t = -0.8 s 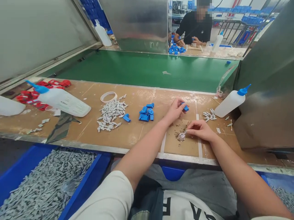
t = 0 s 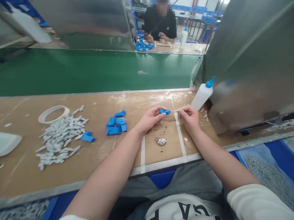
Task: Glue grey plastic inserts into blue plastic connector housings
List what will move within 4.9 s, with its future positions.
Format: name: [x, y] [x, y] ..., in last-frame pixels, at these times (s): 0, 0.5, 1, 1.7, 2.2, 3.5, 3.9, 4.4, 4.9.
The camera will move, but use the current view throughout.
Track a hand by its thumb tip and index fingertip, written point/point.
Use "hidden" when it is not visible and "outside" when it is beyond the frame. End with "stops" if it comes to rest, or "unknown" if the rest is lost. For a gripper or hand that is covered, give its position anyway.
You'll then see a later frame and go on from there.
blue connector housing: [165, 112] [166, 113] [162, 112] [163, 116] [165, 117] [143, 102] stops
grey plastic insert: [176, 111] [173, 112] [170, 113] [166, 117] [166, 118] [148, 101] stops
grey plastic insert: hidden hidden hidden hidden hidden hidden [166, 140] [165, 132] [161, 118]
left hand: [168, 114]/[167, 112] [168, 114]/[167, 112] [161, 106]/[162, 112] [161, 109]/[160, 116] [162, 110]/[161, 116] [122, 133]/[124, 130] [119, 131]/[121, 129] [114, 132]/[120, 128] [122, 133]/[125, 130]
right hand: [180, 110]/[180, 113] [179, 110]/[178, 113] [174, 115]/[172, 115] [169, 116]/[167, 119] [167, 117]/[168, 124] [182, 124]/[181, 123] [171, 141]/[168, 142] [167, 131]/[167, 132] [163, 117]/[163, 118]

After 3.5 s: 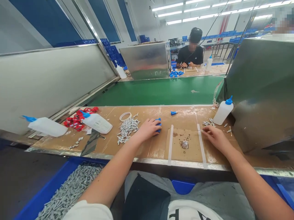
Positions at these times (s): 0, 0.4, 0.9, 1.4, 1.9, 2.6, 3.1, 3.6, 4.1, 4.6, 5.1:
blue connector housing: hidden hidden hidden hidden [175, 115] [177, 121] [181, 120] [181, 122] [180, 122] [181, 124] [174, 116]
grey plastic insert: hidden [189, 142] [189, 135] [186, 124] [188, 119] [188, 119] [187, 121] [185, 122] [184, 124] [184, 126] [179, 120]
left hand: [158, 132]/[159, 130] [156, 130]/[157, 129] [154, 130]/[157, 128] [157, 132]/[160, 131] [175, 114]/[177, 115] [178, 112]/[178, 120] [183, 115]/[184, 119] [184, 117]/[185, 119] [182, 117]/[184, 119] [182, 119]/[185, 122] [174, 116]/[174, 114]
right hand: [202, 132]/[202, 132] [192, 142]/[190, 143] [189, 133]/[189, 135] [187, 124]/[187, 125] [190, 119]/[189, 119] [190, 118]/[189, 118] [190, 117]/[189, 120] [187, 119]/[186, 122] [186, 122]/[186, 127] [187, 126]/[187, 130] [200, 117]/[198, 116]

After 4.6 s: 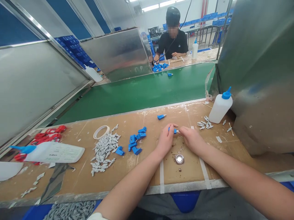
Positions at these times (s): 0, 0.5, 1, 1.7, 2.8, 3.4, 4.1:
blue connector housing: [174, 131] [163, 121] [161, 120] stops
grey plastic insert: [178, 131] [171, 125] [165, 119] stops
blue connector housing: hidden hidden hidden [166, 117] [169, 122] [178, 130] [179, 132]
grey plastic insert: hidden hidden hidden [182, 138] [181, 159] [183, 128] [185, 130]
left hand: [173, 126]/[178, 128] [163, 122]/[163, 119] [144, 135]/[143, 134] [168, 120]/[165, 115] [174, 124]/[175, 123] [181, 133]/[182, 129] [182, 136]/[181, 135]
right hand: [181, 132]/[181, 137] [196, 119]/[193, 118] [200, 125]/[200, 126] [183, 133]/[183, 137] [188, 158]/[183, 160] [186, 127]/[184, 127] [184, 131]/[184, 134]

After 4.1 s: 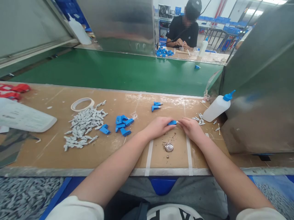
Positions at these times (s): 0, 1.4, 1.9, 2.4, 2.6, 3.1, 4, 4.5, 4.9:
blue connector housing: [172, 123] hidden hidden hidden hidden [156, 113] stops
grey plastic insert: [178, 122] hidden hidden hidden hidden hidden [162, 113] stops
blue connector housing: hidden hidden hidden [167, 113] [164, 114] [167, 115] [171, 122] [172, 123] [173, 124]
grey plastic insert: hidden hidden hidden [176, 133] [172, 141] [174, 143] [178, 121] stops

